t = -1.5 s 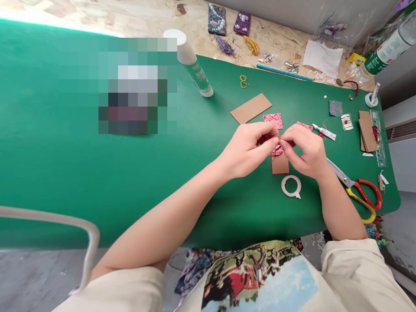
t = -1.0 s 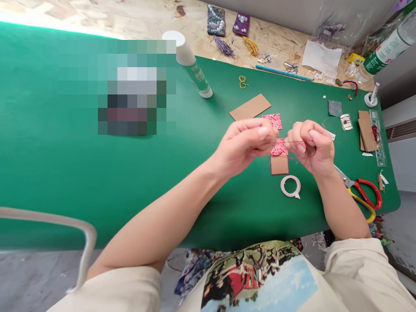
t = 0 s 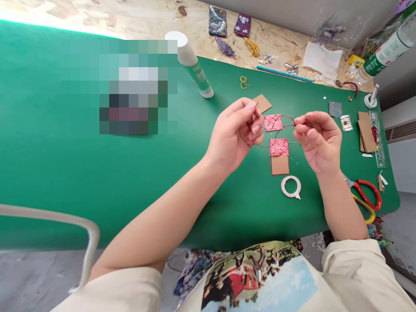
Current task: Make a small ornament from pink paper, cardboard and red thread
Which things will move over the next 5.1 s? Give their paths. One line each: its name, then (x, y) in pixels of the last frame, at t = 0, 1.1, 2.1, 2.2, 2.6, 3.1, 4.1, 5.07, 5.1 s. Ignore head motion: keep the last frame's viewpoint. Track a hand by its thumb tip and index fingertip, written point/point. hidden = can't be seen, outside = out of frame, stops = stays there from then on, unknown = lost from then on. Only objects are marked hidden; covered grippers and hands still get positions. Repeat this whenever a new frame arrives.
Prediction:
red thread: (280, 130) (279, 156) (282, 153) (282, 154) (278, 143) (279, 143) (276, 157) (270, 159) (270, 159)
left hand: (263, 100)/(253, 116) (298, 140)/(284, 139) (299, 141)/(283, 138) (298, 138)/(283, 137) (290, 130)/(278, 136) (292, 132)/(280, 140) (302, 143)/(281, 145) (300, 144)/(280, 152) (300, 144)/(280, 152)
right hand: (308, 130)/(306, 120) (281, 143)/(295, 130) (281, 140)/(293, 132) (281, 139)/(292, 132) (284, 133)/(280, 131) (287, 132)/(282, 136) (284, 135)/(285, 139) (286, 138)/(285, 150) (286, 137)/(285, 150)

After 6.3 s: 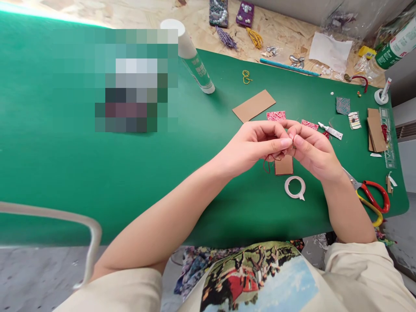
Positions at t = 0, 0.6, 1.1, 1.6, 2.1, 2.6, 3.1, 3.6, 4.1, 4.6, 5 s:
red thread: (273, 159) (273, 159) (274, 161) (272, 161) (295, 136) (289, 135) (288, 137) (286, 138) (288, 138) (289, 143) (275, 156)
left hand: (306, 142)/(284, 151) (309, 144)/(285, 152) (308, 152)/(284, 154) (310, 143)/(288, 148) (299, 138)/(288, 139) (298, 138)/(280, 126) (304, 143)/(275, 130) (295, 146)/(277, 130) (291, 141)/(275, 129) (298, 145)/(274, 131) (299, 143)/(274, 129)
right hand: (292, 136)/(288, 145) (291, 137)/(290, 150) (293, 139)/(292, 154) (296, 131)/(293, 140) (298, 133)/(299, 135) (291, 135)/(301, 130) (290, 137)/(301, 130) (289, 141)/(291, 133) (290, 138)/(293, 136) (292, 134)/(299, 134) (298, 130)/(294, 134)

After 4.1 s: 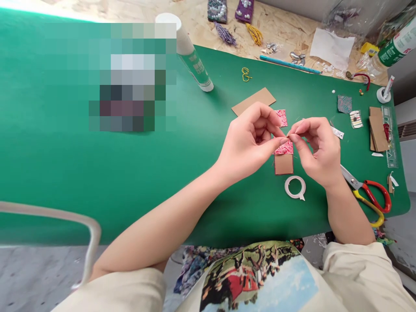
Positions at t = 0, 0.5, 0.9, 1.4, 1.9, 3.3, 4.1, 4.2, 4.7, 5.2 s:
red thread: (288, 137) (289, 143) (275, 156) (280, 153) (276, 150) (263, 154) stops
small sewing kit card in clear wrapper: (356, 119) (356, 119) (356, 119) (356, 120) (356, 120) (292, 124) (274, 138) stops
left hand: (291, 141)/(275, 128) (299, 144)/(274, 130) (300, 142)/(274, 128) (283, 146)/(283, 149) (274, 143)/(280, 147) (292, 125)/(282, 123) (285, 135)/(282, 120) (287, 137)/(282, 121) (284, 133)/(278, 114) (285, 133)/(275, 112)
right hand: (291, 137)/(293, 135) (293, 134)/(299, 133) (299, 129)/(294, 133) (339, 116)/(341, 112) (355, 127)/(362, 121) (294, 130)/(302, 120) (286, 139)/(286, 143) (285, 140)/(287, 144) (283, 139)/(285, 139) (285, 140)/(286, 144)

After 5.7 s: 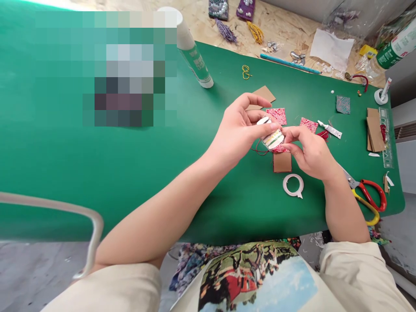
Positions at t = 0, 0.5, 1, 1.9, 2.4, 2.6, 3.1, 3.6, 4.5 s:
small sewing kit card in clear wrapper: (270, 133) (268, 127) (275, 130) (276, 133) (285, 121) (285, 120) (285, 121) (285, 123) (286, 120)
left hand: (280, 125)/(267, 107) (282, 123)/(269, 110) (285, 132)/(275, 110) (285, 122)/(278, 121) (286, 120)/(281, 117) (284, 118)/(277, 117) (280, 116)/(279, 121) (280, 117)/(281, 121) (281, 125)/(278, 117)
right hand: (281, 145)/(281, 145) (279, 137)/(275, 140) (287, 139)/(283, 143) (287, 147)/(288, 145) (304, 125)/(301, 124) (296, 127)/(299, 124) (293, 124)/(299, 123) (296, 122)/(299, 124) (293, 124)/(297, 125)

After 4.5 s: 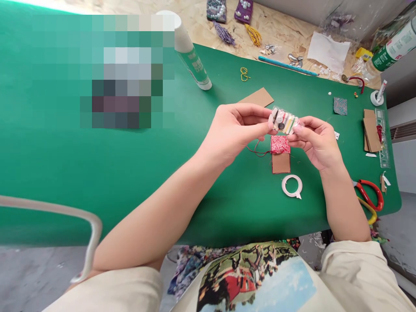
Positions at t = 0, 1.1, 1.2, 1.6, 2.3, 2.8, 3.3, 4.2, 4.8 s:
small sewing kit card in clear wrapper: (284, 121) (284, 119) (283, 119) (282, 121) (281, 122) (281, 122) (278, 120) (343, 127) (343, 127)
left hand: (279, 126)/(276, 119) (281, 127)/(274, 119) (281, 127)/(274, 119) (281, 129)/(272, 122) (280, 132)/(272, 124) (278, 129)/(271, 122) (278, 127)/(270, 122) (278, 135)/(277, 122) (290, 134)/(283, 128)
right hand: (291, 126)/(295, 126) (288, 127)/(296, 125) (289, 127)/(296, 125) (287, 127)/(293, 125) (283, 133)/(292, 127) (282, 132)/(290, 123) (296, 124)/(294, 125) (353, 126)/(358, 130) (281, 132)/(284, 130)

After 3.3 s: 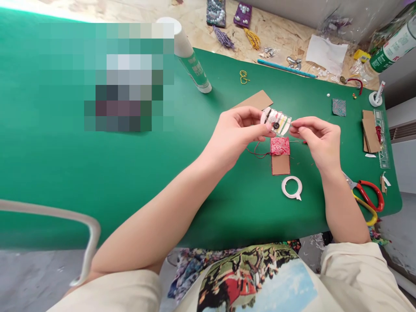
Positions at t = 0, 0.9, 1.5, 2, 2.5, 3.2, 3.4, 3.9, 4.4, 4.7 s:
red thread: (260, 154) (260, 154) (260, 154) (260, 154) (260, 154) (260, 154) (260, 154) (260, 154) (260, 154) (258, 146)
small sewing kit card in clear wrapper: (276, 121) (342, 128) stops
tiny gold safety pin: hidden hidden (283, 129) (282, 130) (285, 130) (285, 136) (284, 135) (284, 136) (284, 137) (286, 133)
left hand: (277, 129)/(269, 123) (277, 136)/(276, 123) (289, 136)/(282, 129) (291, 130)/(278, 133) (294, 135)/(286, 141) (289, 147)/(285, 146) (289, 148)/(283, 148) (290, 150)/(282, 149) (292, 150)/(282, 149) (292, 141)/(288, 143)
right hand: (295, 125)/(293, 126) (353, 126)/(357, 131) (281, 134)/(283, 131) (278, 133)/(286, 127) (285, 130)/(285, 132) (286, 133)/(281, 142) (285, 134)/(281, 141) (284, 135)/(282, 142) (284, 134)/(282, 141) (286, 132)/(284, 138)

